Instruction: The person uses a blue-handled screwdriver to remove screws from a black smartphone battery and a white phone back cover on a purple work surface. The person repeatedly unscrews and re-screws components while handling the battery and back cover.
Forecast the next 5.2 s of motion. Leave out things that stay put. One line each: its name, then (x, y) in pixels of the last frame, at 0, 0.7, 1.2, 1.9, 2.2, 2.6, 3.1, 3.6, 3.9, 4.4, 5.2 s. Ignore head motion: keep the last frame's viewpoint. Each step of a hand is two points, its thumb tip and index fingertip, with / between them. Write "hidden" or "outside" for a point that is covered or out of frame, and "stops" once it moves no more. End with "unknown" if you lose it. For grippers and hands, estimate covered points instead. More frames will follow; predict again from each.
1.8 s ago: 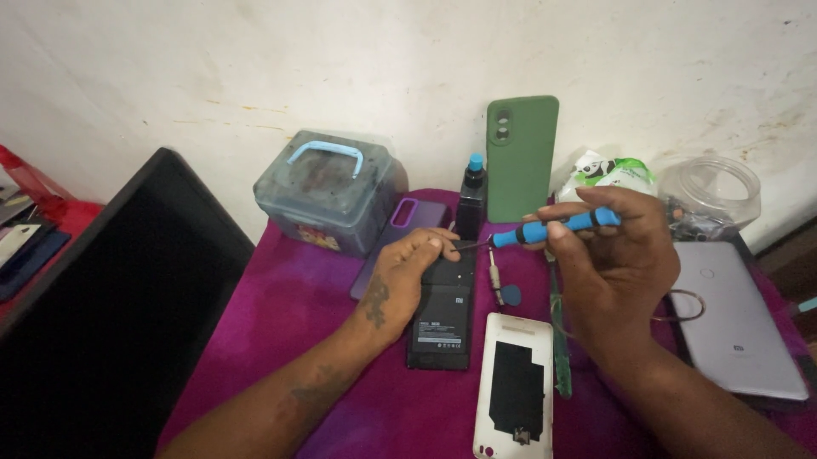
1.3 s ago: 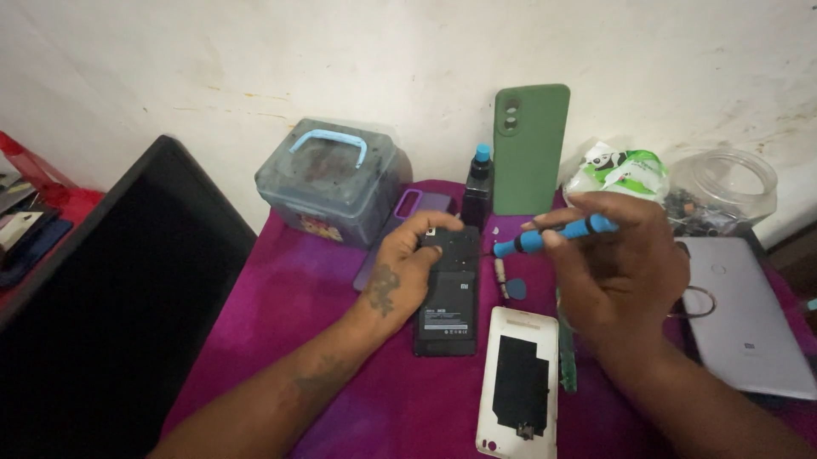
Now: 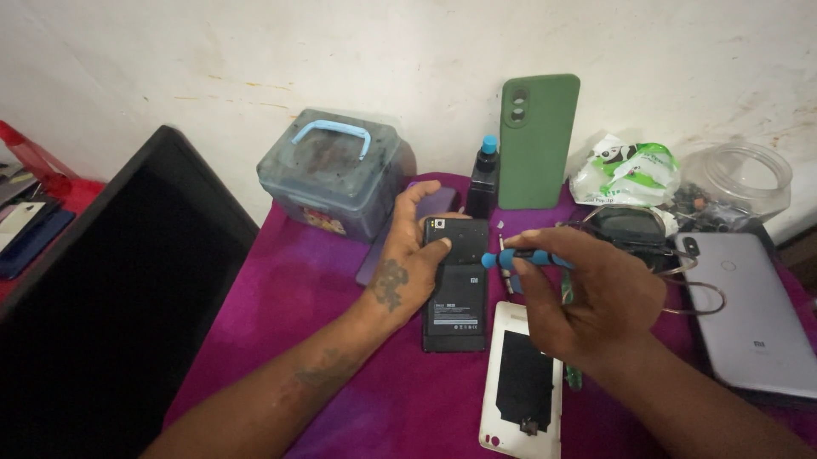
blue-handled screwdriver: (513, 258) (514, 256) (559, 214) (565, 207) (565, 208) (567, 208) (566, 210) (562, 213) (544, 233) stops
black smartphone with exposed battery: (456, 284) (456, 284) (457, 291) (457, 297) (456, 303) (455, 302) (453, 302) (452, 301) stops
left hand: (450, 244)/(437, 188) (449, 244)/(435, 188) (447, 252)/(475, 251) (471, 261)/(481, 248) (476, 257)/(481, 252) (474, 252)/(479, 249) (473, 251)/(476, 248) stops
right hand: (519, 254)/(526, 235) (523, 249)/(537, 222) (581, 195)/(604, 163) (585, 190)/(606, 159) (586, 190)/(606, 157) (587, 188)/(613, 157) (586, 188)/(614, 158) (585, 190)/(610, 161) (556, 223)/(589, 191) (559, 224)/(600, 179) (565, 223)/(603, 173)

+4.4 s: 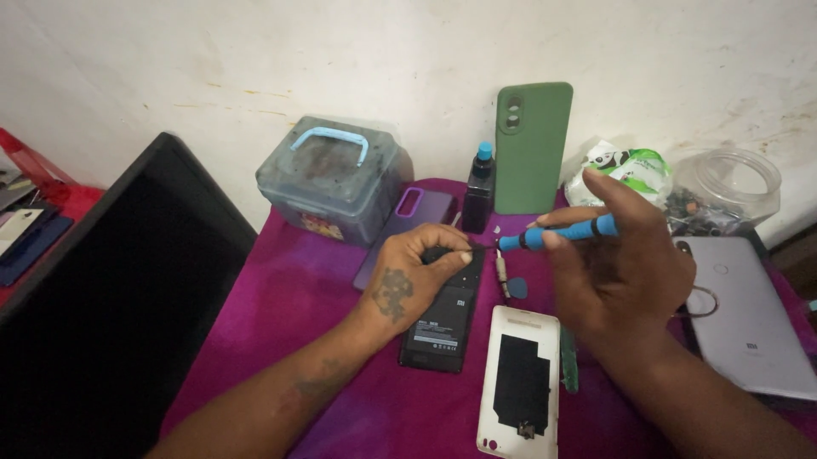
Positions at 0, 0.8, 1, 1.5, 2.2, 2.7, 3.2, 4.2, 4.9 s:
blue-handled screwdriver: (537, 237) (542, 233) (544, 232) (542, 234) (546, 233) (546, 233) (541, 235) (544, 231) (552, 224)
left hand: (468, 254)/(468, 252) (467, 254)/(467, 250) (467, 255)/(467, 251) (468, 255)/(467, 250) (468, 254)/(469, 249) (467, 254)/(470, 250) (467, 254)/(470, 249) (467, 251)/(469, 247) (440, 247)/(462, 224)
right hand: (550, 224)/(588, 180) (556, 223)/(591, 174) (556, 218)/(592, 170) (557, 223)/(591, 171) (558, 220)/(597, 170) (558, 219)/(595, 171) (555, 223)/(585, 179) (557, 218)/(594, 174) (568, 207)/(609, 158)

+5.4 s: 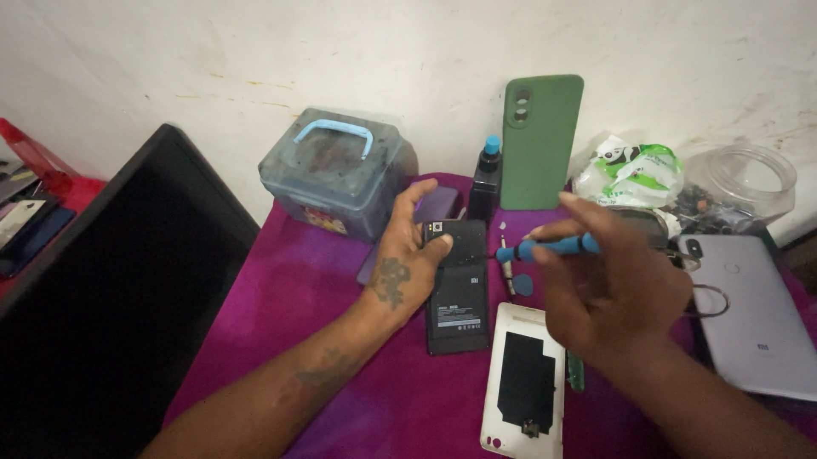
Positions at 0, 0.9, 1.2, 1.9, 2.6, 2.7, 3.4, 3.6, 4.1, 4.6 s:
blue-handled screwdriver: (531, 250) (517, 260) (517, 260) (511, 262) (510, 262) (512, 261) (545, 227) (521, 240) (523, 238) (553, 216)
left hand: (451, 240)/(438, 185) (452, 240)/(439, 185) (452, 239)/(437, 185) (453, 241)/(436, 188) (452, 241)/(435, 189) (452, 241)/(437, 189) (453, 238)/(439, 189) (450, 231)/(439, 187) (442, 227)/(463, 217) (451, 250)/(462, 249)
right hand: (547, 240)/(563, 206) (526, 256)/(542, 219) (525, 255)/(542, 216) (519, 258)/(533, 223) (516, 257)/(530, 226) (518, 258)/(534, 219) (565, 210)/(591, 155) (538, 222)/(551, 172) (540, 218)/(557, 175) (576, 206)/(622, 146)

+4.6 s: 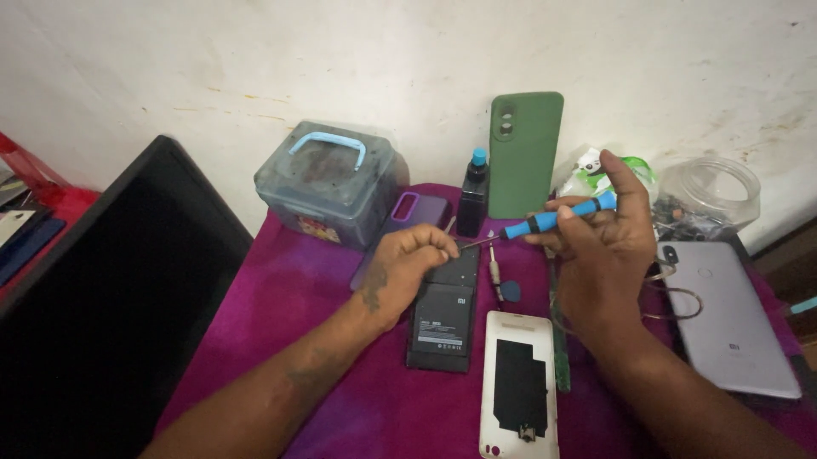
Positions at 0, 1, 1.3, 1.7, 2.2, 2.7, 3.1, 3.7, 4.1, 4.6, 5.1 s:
blue-handled screwdriver: (540, 223) (556, 217) (559, 227) (540, 244) (534, 246) (532, 246) (519, 254) (499, 244) (512, 242) (525, 236) (503, 249)
black smartphone with exposed battery: (444, 306) (446, 307) (445, 311) (446, 312) (447, 312) (445, 313) (444, 315) (441, 308) (442, 307) (442, 307) (437, 282)
left hand: (443, 257)/(454, 256) (465, 256)/(460, 260) (469, 264)/(463, 264) (473, 272)/(464, 268) (473, 275)/(466, 269) (474, 277)/(465, 273) (473, 275)/(465, 274) (468, 267)/(460, 266) (468, 269)/(461, 265) (466, 270)/(459, 263) (441, 244)/(403, 182)
right hand: (562, 214)/(604, 158) (586, 205)/(634, 145) (582, 206)/(631, 158) (559, 233)/(596, 190) (548, 232)/(586, 186) (547, 232)/(584, 187) (522, 243)/(556, 193) (503, 249)/(546, 176) (519, 239)/(566, 174) (540, 227)/(591, 164) (517, 227)/(537, 183)

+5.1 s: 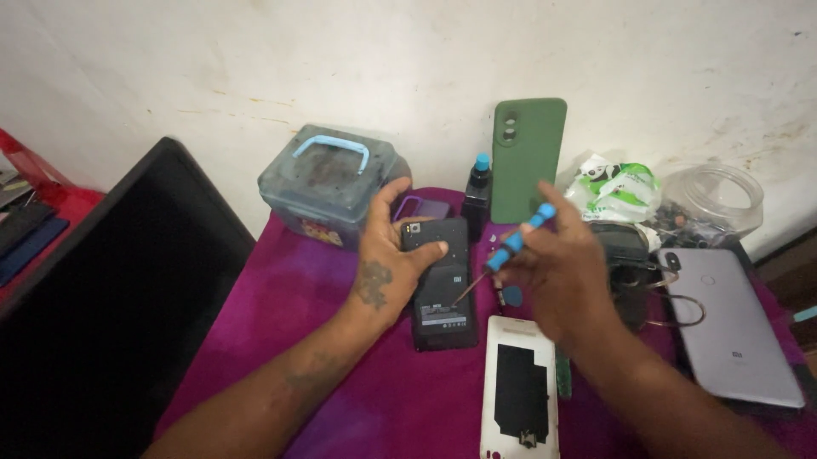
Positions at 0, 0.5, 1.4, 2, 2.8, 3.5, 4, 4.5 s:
blue-handled screwdriver: (507, 251) (477, 285) (474, 278) (553, 220) (524, 255) (513, 260) stops
black smartphone with exposed battery: (440, 283) (433, 268) (442, 273) (446, 282) stops
left hand: (445, 246)/(408, 184) (425, 229)/(397, 195) (444, 241)/(436, 225) (448, 252)/(443, 227) stops
right hand: (520, 230)/(540, 186) (487, 260)/(492, 224) (488, 257)/(494, 227) (580, 204)/(616, 154) (545, 265)/(563, 233) (525, 267)/(523, 244) (522, 268)/(523, 246) (519, 272)/(516, 250)

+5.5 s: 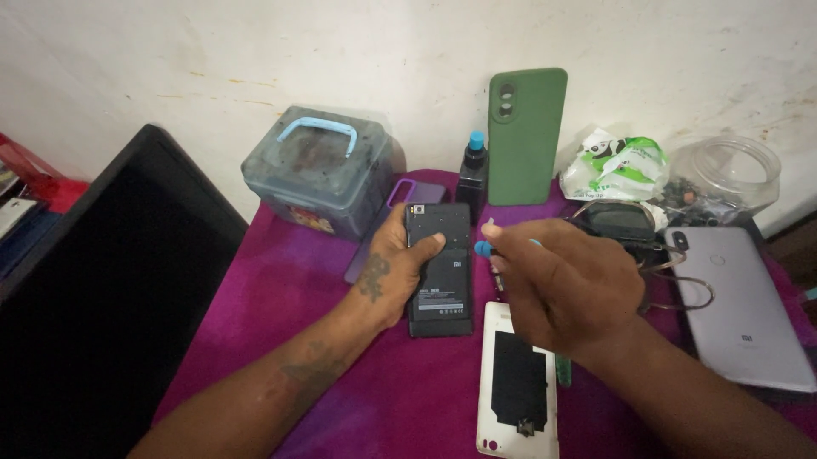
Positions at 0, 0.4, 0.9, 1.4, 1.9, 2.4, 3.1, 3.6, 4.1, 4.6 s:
right hand: (505, 252)/(488, 234) (505, 249)/(484, 233) (515, 247)/(488, 229) (510, 245)/(496, 216) (505, 241)/(494, 223) (516, 239)/(493, 222) (504, 239)/(500, 218) stops

